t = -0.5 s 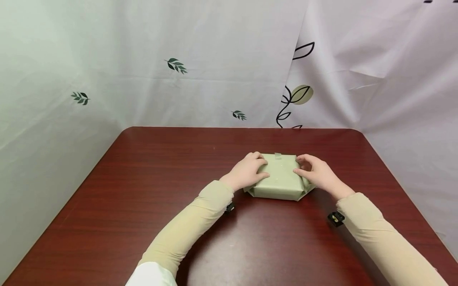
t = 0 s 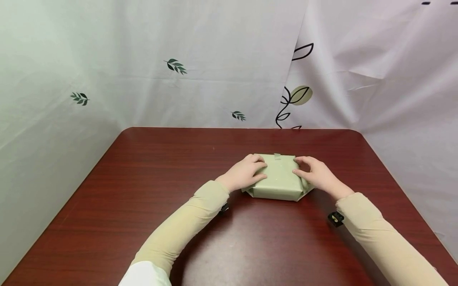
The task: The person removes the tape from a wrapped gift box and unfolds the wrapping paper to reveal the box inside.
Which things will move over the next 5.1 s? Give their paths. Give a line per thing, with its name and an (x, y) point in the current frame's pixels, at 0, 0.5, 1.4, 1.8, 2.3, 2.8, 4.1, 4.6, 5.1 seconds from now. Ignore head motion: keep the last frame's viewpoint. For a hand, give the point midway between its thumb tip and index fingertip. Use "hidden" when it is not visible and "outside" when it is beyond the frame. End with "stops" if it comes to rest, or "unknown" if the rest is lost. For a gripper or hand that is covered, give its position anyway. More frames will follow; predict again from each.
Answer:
green wrapping paper with tan inside: (278, 177) (278, 177) (278, 178) (278, 180) (279, 186) (278, 190) (278, 204) stops
right hand: (293, 166) (292, 167) (292, 172) (293, 178) (293, 190) (295, 199) (304, 253) (304, 258) (297, 261)

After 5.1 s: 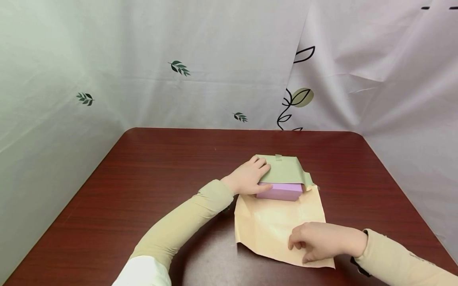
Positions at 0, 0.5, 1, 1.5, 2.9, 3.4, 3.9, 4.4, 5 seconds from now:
green wrapping paper with tan inside: (280, 206) (279, 203) (279, 203) (280, 202) (280, 201) (280, 196) (280, 194) (280, 190) (279, 188)
left hand: (268, 180) (268, 179) (268, 179) (268, 178) (252, 150) (247, 133) (254, 150) (253, 153) (244, 167)
right hand: (298, 260) (291, 230) (295, 186) (296, 189) (306, 152) (312, 148) (313, 139) (304, 141) (299, 161)

